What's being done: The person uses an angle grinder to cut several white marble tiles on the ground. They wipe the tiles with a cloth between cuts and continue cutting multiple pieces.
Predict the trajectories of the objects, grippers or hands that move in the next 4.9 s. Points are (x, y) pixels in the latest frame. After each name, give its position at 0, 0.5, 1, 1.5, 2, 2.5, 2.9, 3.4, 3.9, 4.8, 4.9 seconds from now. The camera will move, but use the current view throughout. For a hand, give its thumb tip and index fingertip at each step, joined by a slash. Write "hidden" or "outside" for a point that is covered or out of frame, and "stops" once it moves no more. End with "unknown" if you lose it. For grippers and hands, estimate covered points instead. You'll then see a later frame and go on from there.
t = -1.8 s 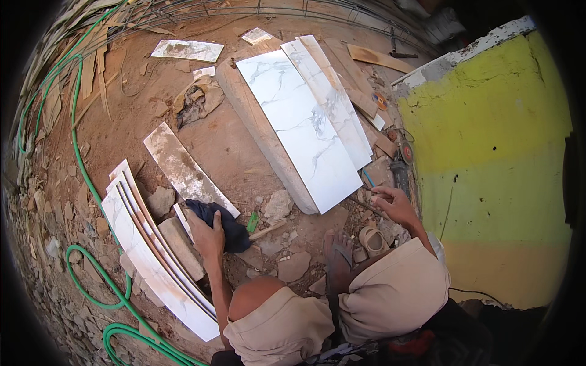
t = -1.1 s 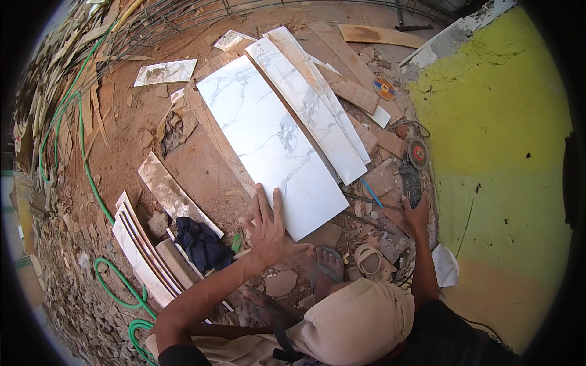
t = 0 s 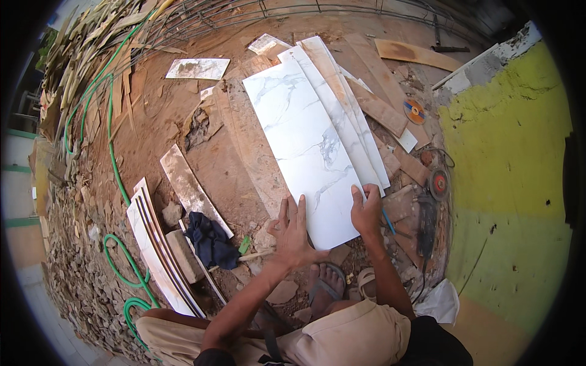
large white marble tile: (306, 151) (309, 137) (321, 141) (316, 140) (322, 141) (322, 141) (322, 141) (322, 141) (322, 141) (319, 129) (320, 129)
angle grinder: (429, 212) (429, 212) (431, 208) (430, 203) (427, 158) (316, 115) (284, 100) (288, 100) (273, 91) (264, 74) (264, 74)
left hand: (324, 251)/(297, 196) (333, 234)/(302, 180) (333, 233)/(297, 182) (339, 235)/(302, 188) (397, 248)/(390, 233) (331, 194)/(332, 197) (301, 172)/(299, 172) (296, 170)/(299, 176) (321, 193)/(290, 169) (327, 237)/(295, 167) (328, 236)/(295, 167)
right hand: (354, 186)/(362, 186) (359, 167)/(367, 170) (420, 230)/(441, 228) (417, 227)/(436, 226) (399, 206)/(399, 191) (300, 153)/(309, 142) (273, 132)/(282, 124) (276, 130)/(285, 123) (267, 121)/(285, 110) (261, 98)/(270, 89) (261, 98)/(270, 89)

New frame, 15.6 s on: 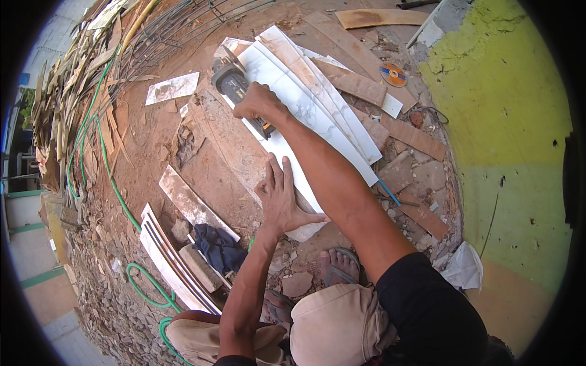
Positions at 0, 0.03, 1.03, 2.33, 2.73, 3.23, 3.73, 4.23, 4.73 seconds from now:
right hand: (244, 114)/(254, 101) (244, 114)/(253, 102) (248, 114)/(257, 101) (249, 117)/(259, 103) (249, 117)/(260, 106) (250, 119)/(261, 106) (251, 120)/(261, 109) (252, 121)/(263, 110) (256, 124)/(263, 109)

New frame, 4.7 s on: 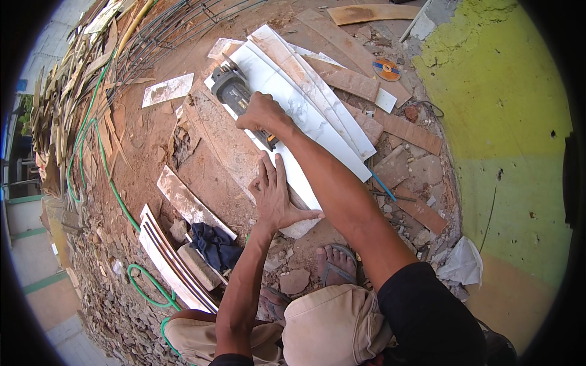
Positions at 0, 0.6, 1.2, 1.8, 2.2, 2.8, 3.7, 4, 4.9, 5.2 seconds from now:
angle grinder: (238, 99) (240, 102) (241, 104) (240, 102) (242, 106) (243, 105) (245, 108) stops
right hand: (248, 126)/(256, 111) (249, 128)/(258, 113) (252, 131)/(262, 115) (250, 129)/(260, 114) (255, 134)/(263, 117) (256, 133)/(264, 118) (258, 139)/(267, 120) stops

